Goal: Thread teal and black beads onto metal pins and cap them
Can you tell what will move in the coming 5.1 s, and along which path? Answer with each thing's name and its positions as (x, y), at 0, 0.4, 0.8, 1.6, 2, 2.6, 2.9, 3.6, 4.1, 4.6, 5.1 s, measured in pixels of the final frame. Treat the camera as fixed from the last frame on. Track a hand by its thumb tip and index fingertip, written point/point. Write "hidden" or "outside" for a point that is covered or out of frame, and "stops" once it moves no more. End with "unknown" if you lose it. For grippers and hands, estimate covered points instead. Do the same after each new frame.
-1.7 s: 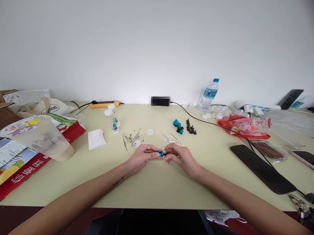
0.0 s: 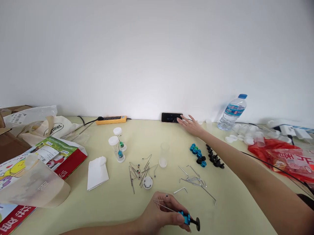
metal pin assembly with teal bead and black cap: (186, 218) (185, 213) (181, 204) (179, 204) (180, 205) (180, 207) (179, 203) (179, 205) (180, 203) (178, 200) (176, 196)
left hand: (185, 220)/(185, 214) (183, 215)/(183, 209) (179, 205)/(179, 197) (178, 208)/(178, 198) (178, 209)/(178, 199) (179, 212)/(179, 201) (177, 207)/(177, 197) (178, 209)/(178, 199) (178, 208)/(178, 198) (176, 204)/(176, 194) (173, 199)/(174, 189)
right hand: (187, 124)/(177, 120) (194, 128)/(182, 123) (201, 181)/(193, 176) (192, 209)/(186, 201) (192, 211)/(186, 203) (191, 209)/(185, 207) (192, 212)/(186, 198) (191, 213)/(186, 204) (192, 211)/(187, 202) (191, 209)/(186, 193) (191, 209)/(186, 195)

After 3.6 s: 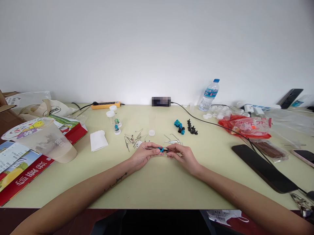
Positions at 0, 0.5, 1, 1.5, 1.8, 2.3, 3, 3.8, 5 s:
right hand: (169, 153)/(166, 150) (170, 152)/(167, 149) (169, 152)/(167, 144) (169, 151)/(166, 145) (169, 152)/(167, 149) stops

